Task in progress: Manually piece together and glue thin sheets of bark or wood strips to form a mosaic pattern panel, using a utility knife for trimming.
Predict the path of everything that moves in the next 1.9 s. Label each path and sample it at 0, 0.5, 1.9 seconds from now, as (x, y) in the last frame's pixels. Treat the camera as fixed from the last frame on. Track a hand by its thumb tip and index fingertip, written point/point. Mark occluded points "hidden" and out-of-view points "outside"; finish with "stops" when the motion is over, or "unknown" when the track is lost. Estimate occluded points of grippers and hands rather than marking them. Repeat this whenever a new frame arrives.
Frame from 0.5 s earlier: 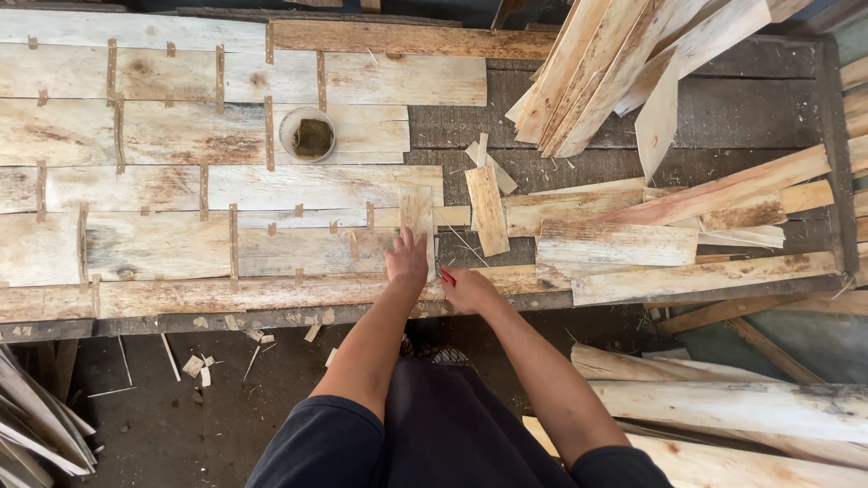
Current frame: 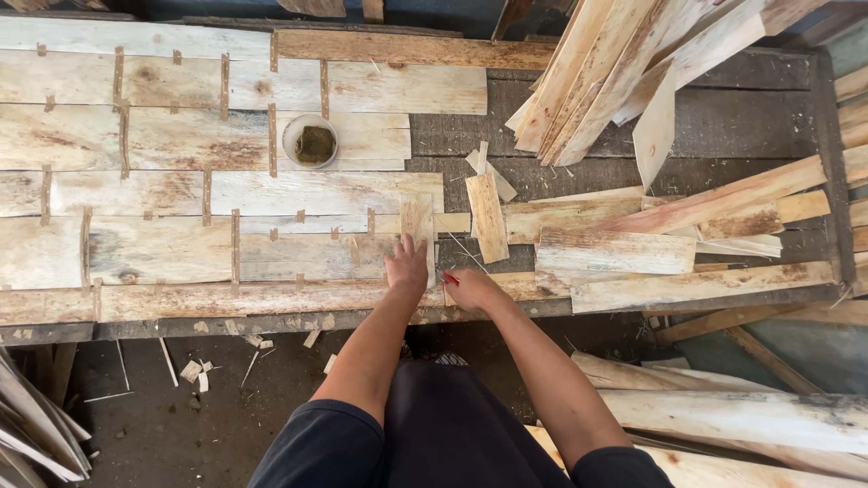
red utility knife: (449, 279) (447, 279) (488, 256)
left hand: (415, 266)/(422, 235) (417, 267)/(422, 234) (437, 277)/(419, 231)
right hand: (445, 286)/(446, 271) (443, 286)/(444, 267) (486, 272)/(496, 255)

